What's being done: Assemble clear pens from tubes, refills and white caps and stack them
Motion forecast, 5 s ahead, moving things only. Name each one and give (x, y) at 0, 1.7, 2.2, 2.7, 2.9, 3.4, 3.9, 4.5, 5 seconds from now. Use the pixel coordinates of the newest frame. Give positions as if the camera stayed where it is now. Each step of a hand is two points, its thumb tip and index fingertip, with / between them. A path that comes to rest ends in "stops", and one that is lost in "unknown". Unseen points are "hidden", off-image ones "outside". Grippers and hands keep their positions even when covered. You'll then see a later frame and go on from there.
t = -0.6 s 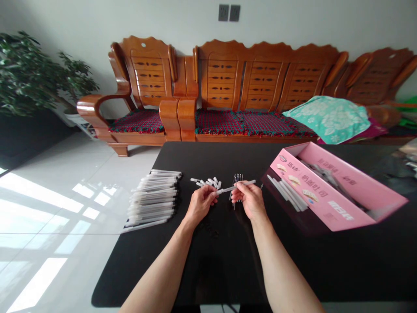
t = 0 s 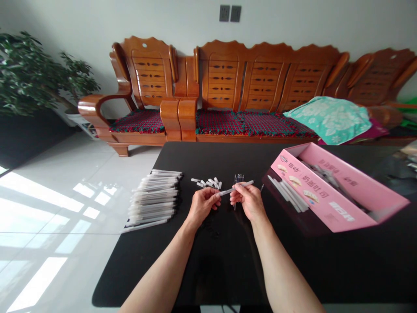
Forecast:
clear pen tube: (278, 188) hidden (272, 189) (259, 189) (261, 187) (251, 193) (254, 185) (265, 182) (263, 181)
thin pen refill: hidden (233, 190) (233, 190) (233, 190) (233, 188) (231, 188) (226, 184) (233, 191) (233, 191)
thin pen refill: hidden (257, 200) (257, 200) (257, 200) (257, 200) (249, 198) (244, 196) stops
left hand: (223, 194)/(221, 196) (135, 190)/(137, 181) (192, 180)/(196, 175) (228, 198)/(232, 194) (232, 201)/(237, 198) (229, 200)/(229, 199) (218, 195)/(218, 197) (221, 197)/(224, 196) (221, 198)/(224, 197)
right hand: (236, 185)/(234, 186) (266, 182)/(264, 181) (274, 193)/(275, 195) (258, 189)/(258, 192) (261, 188)/(260, 191) (252, 194)/(253, 196) (252, 186)/(252, 190) (263, 182)/(261, 184) (261, 181)/(260, 183)

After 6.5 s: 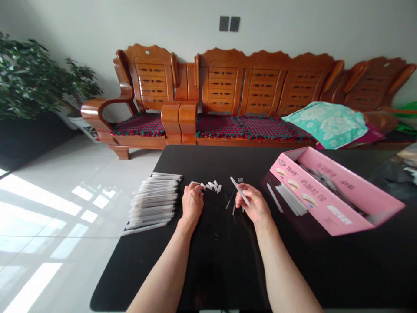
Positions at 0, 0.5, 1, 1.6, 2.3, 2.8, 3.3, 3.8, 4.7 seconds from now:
small black pen tip: hidden hidden hidden (214, 218) (222, 199) stops
left hand: (200, 193)/(205, 189) (206, 196)/(209, 194) (210, 223)/(209, 224) (211, 218)/(216, 219) (222, 197)/(221, 196) (224, 199)/(223, 199) (224, 196)/(221, 198) (226, 198)/(222, 195) (224, 195)/(221, 204)
right hand: (243, 191)/(238, 186) (244, 189)/(241, 177) (244, 189)/(242, 177) (247, 187)/(244, 180) (242, 191)/(243, 187) (237, 192)/(239, 189) stops

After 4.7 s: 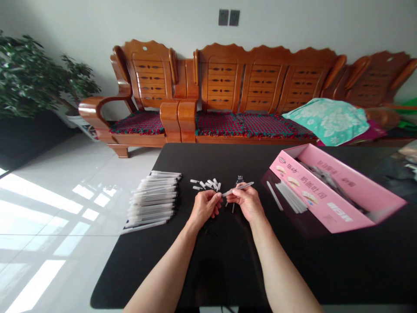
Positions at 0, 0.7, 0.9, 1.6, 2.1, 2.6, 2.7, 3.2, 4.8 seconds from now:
clear pen tube: (238, 189) (237, 187) (236, 188) (240, 186) (240, 187) (237, 188) (237, 187) (236, 188) (165, 184)
small black pen tip: (222, 196) (227, 204) hidden hidden hidden hidden hidden hidden hidden
white pen cap: hidden hidden (197, 188) (198, 190) (220, 194) (220, 195) (220, 195) (221, 196) hidden
left hand: (223, 193)/(221, 202) (209, 188)/(210, 184) (195, 188)/(201, 184) (198, 192)/(201, 191) (221, 193)/(220, 193) (221, 196)/(221, 196) (221, 196)/(221, 196) (221, 196)/(222, 196) (144, 187)/(149, 185)
right hand: (233, 190)/(237, 188) (236, 189)/(235, 184) (238, 189)/(240, 175) (243, 183)/(239, 182) (243, 183)/(241, 184) (240, 184)/(239, 185) (239, 184)/(239, 185) (238, 185)/(238, 185) (242, 182)/(239, 183)

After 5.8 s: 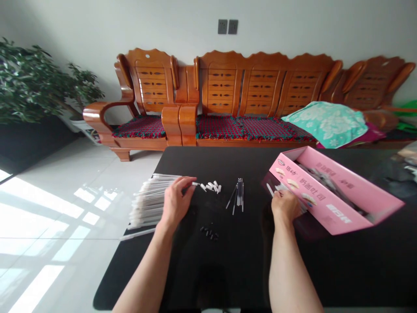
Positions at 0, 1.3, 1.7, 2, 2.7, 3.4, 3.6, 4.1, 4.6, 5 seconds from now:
clear pen tube: (274, 196) (249, 190) (253, 185) (260, 184) (257, 184) (239, 190) (243, 188) stops
thin pen refill: (231, 198) (224, 191) (226, 193) (232, 193) (233, 195) (227, 201) hidden hidden hidden hidden
bunch of black pen tips: (209, 232) (209, 232) (209, 232) (209, 232) (209, 232) (209, 232) (209, 232) (215, 225) (215, 214) (215, 215)
left hand: (193, 185)/(196, 181) (214, 200)/(214, 203) (216, 201)/(219, 198) (216, 200)/(220, 200) (222, 199)/(221, 198) (222, 202)/(219, 197) (211, 215)/(208, 209) (222, 229)/(220, 229) (218, 201)/(216, 199) (209, 202)/(215, 199)
right hand: (276, 192)/(274, 194) (249, 188)/(247, 192) (252, 185)/(253, 182) (256, 184)/(259, 182) (255, 184)/(257, 185) (239, 190)/(239, 189) (242, 188)/(244, 187) stops

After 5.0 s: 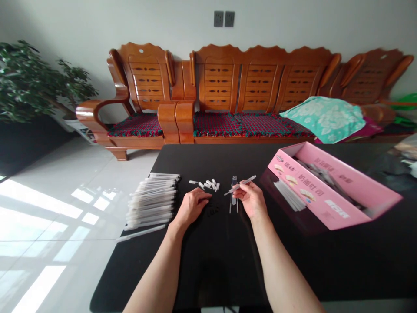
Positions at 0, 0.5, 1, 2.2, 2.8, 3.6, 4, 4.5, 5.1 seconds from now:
small black pen tip: hidden (210, 204) (216, 194) (218, 195) stops
left hand: (207, 200)/(213, 197) (208, 205)/(210, 203) (216, 196)/(215, 193) (220, 195)/(217, 196) (222, 197)/(217, 192) (217, 191)/(219, 201) (216, 190)/(219, 199) (220, 193)/(220, 203) (222, 195)/(219, 203)
right hand: (240, 185)/(241, 184) (239, 185)/(240, 184) (238, 185)/(240, 185) (231, 189)/(233, 187) stops

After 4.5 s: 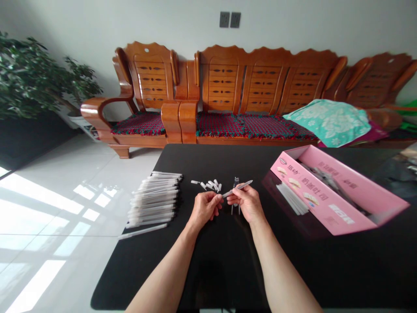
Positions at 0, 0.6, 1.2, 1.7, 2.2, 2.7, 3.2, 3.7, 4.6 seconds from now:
small black pen tip: (222, 197) (221, 198) (231, 205) hidden hidden hidden hidden hidden hidden
white pen cap: (195, 182) (195, 182) (196, 185) (197, 187) (213, 193) (219, 195) stops
left hand: (223, 194)/(222, 203) (225, 196)/(221, 203) (206, 189)/(206, 178) (199, 192)/(202, 190) (216, 192)/(217, 192) (221, 195)/(221, 195) (221, 195)/(222, 194) (222, 197)/(222, 194) (222, 197)/(226, 197)
right hand: (233, 189)/(236, 189) (233, 189)/(235, 189) (236, 188)/(235, 181) (238, 189)/(235, 184) (242, 184)/(239, 185) (240, 185)/(239, 185) (240, 185)/(239, 185) (237, 187)/(237, 187) (235, 188)/(236, 190)

